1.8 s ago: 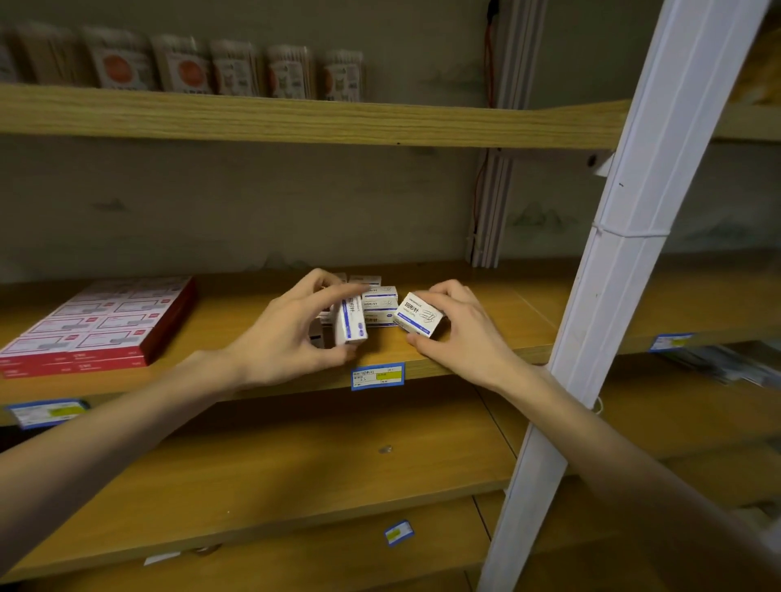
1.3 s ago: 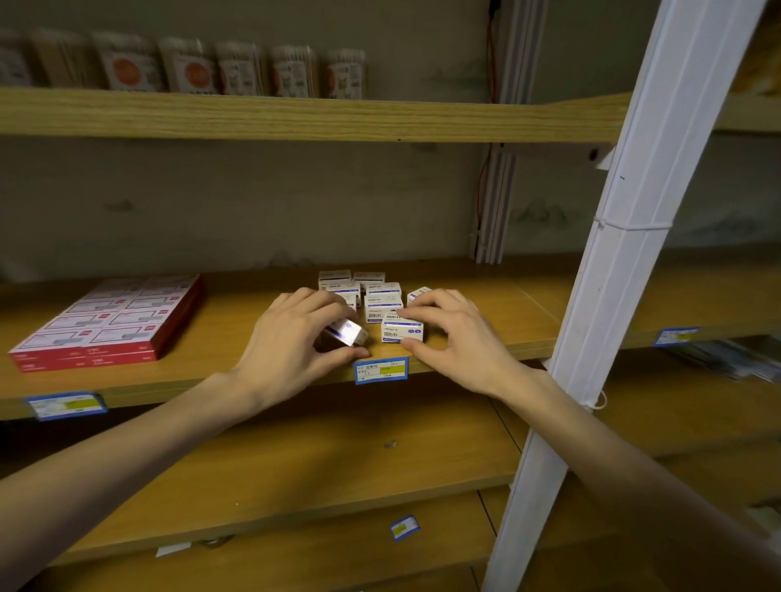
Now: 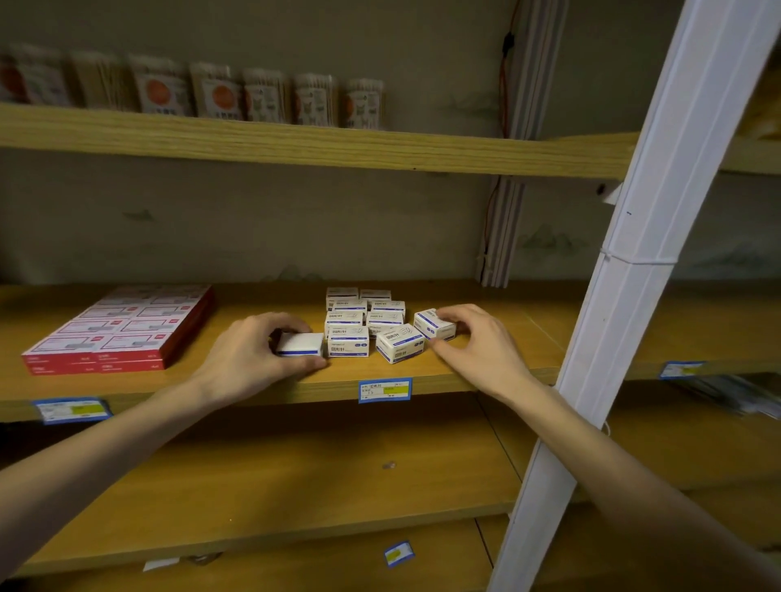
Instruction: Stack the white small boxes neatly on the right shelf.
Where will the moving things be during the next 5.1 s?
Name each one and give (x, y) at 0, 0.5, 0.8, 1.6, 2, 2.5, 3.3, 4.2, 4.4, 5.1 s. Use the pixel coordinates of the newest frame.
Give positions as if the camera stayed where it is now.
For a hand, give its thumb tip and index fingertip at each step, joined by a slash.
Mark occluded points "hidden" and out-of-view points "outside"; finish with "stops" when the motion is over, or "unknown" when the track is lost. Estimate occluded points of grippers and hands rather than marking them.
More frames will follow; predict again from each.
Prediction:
small white and blue box: (300, 345) (312, 335) (331, 347) (334, 357) (332, 360) (322, 367) (329, 357) (346, 358) stops
small white and blue box: (400, 343) (400, 343) (400, 343) (400, 343) (400, 343) (400, 343) (400, 343) (387, 335) stops
small white and blue box: (434, 323) (457, 306) (420, 352) (411, 357) (411, 359) (411, 359) (399, 358) (390, 356) stops
left hand: (325, 361)/(313, 333) (323, 332)/(321, 298) (334, 347)/(341, 321) (321, 368)/(320, 338) (332, 377)/(327, 339) (331, 384)/(329, 340) (362, 371)/(315, 308) (370, 372)/(337, 325) (369, 370)/(341, 326) (376, 379)/(350, 312)
right hand: (433, 337)/(436, 307) (458, 322)/(467, 296) (429, 364)/(425, 334) (422, 369)/(420, 335) (417, 374)/(420, 338) (417, 374)/(420, 337) (404, 373)/(410, 333) (390, 359)/(393, 337) (390, 361)/(393, 337) (379, 372)/(398, 311)

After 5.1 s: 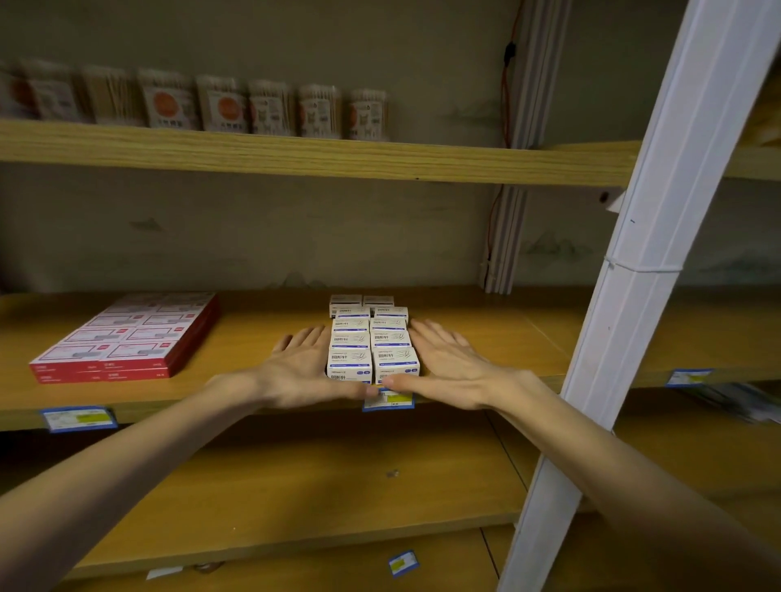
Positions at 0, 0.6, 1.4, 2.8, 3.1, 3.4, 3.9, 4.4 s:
left hand: (379, 388)/(353, 320) (376, 364)/(339, 318) (355, 304)/(330, 300) unknown
right hand: (382, 380)/(402, 319) (389, 374)/(410, 314) (395, 301)/(395, 314) (382, 293)/(383, 301) (397, 317)/(410, 304) (385, 300)/(398, 296) (386, 284)/(391, 283) (376, 285)/(385, 287)

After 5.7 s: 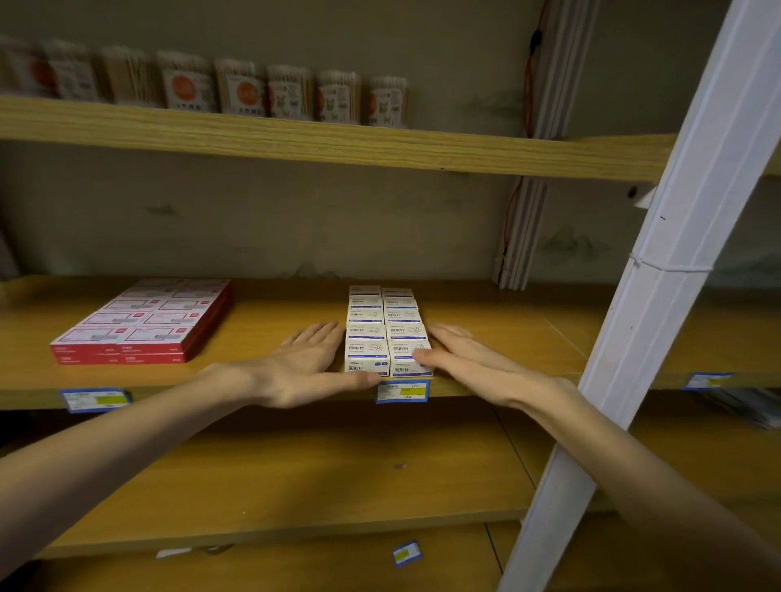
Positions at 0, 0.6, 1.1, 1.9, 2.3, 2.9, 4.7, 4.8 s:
left hand: (377, 378)/(357, 319) (384, 370)/(365, 324) (384, 315)/(343, 290) (383, 289)/(344, 285) (384, 274)/(366, 294) (387, 298)/(368, 292) (376, 302)/(367, 287) (378, 300)/(371, 288)
right hand: (409, 351)/(417, 322) (401, 360)/(402, 327) (413, 303)/(430, 296) (408, 289)/(417, 294) (402, 278)/(406, 295) (398, 287)/(404, 300) (402, 303)/(401, 292) (403, 304)/(402, 291)

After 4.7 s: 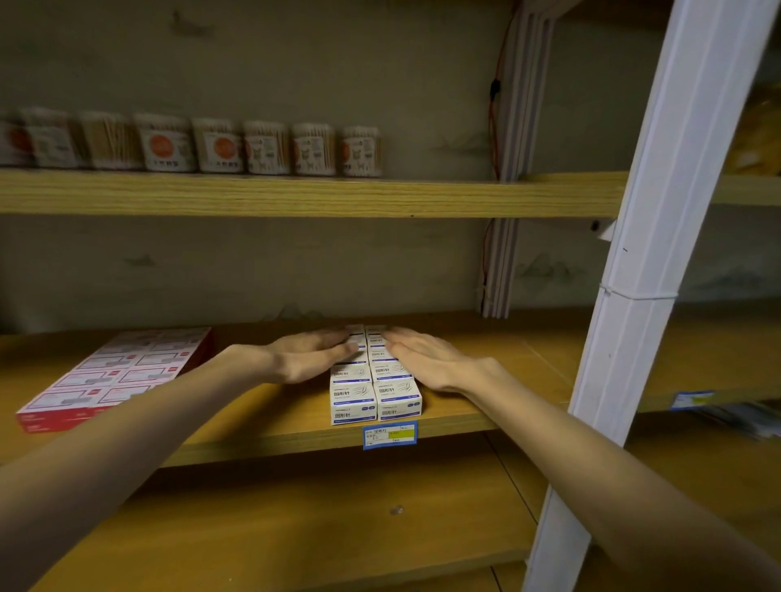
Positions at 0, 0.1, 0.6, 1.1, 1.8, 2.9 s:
left hand: (359, 343)/(350, 327) (361, 341)/(354, 328) (365, 333)/(363, 329) (351, 337)/(341, 329) (375, 418)/(348, 337) (391, 419)/(353, 335)

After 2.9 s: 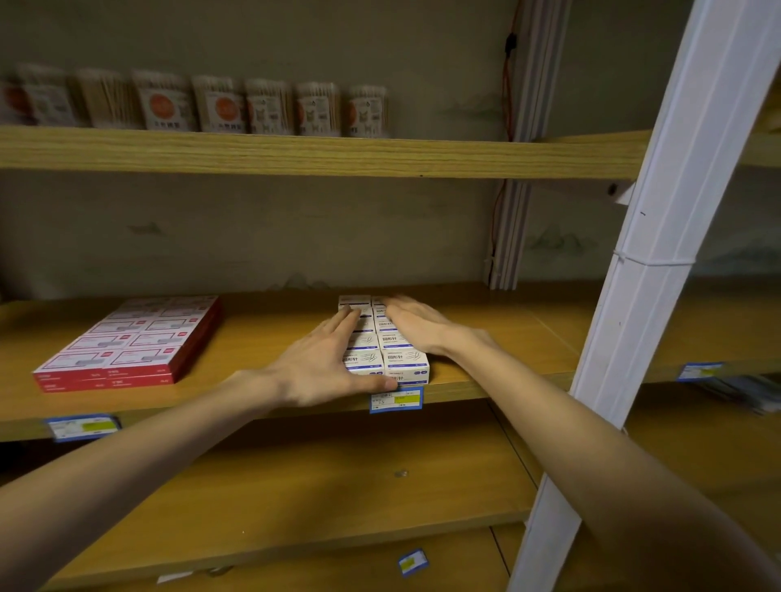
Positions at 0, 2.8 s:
left hand: (397, 384)/(360, 303) (377, 297)/(344, 301)
right hand: (387, 305)/(384, 297) (396, 300)/(400, 304)

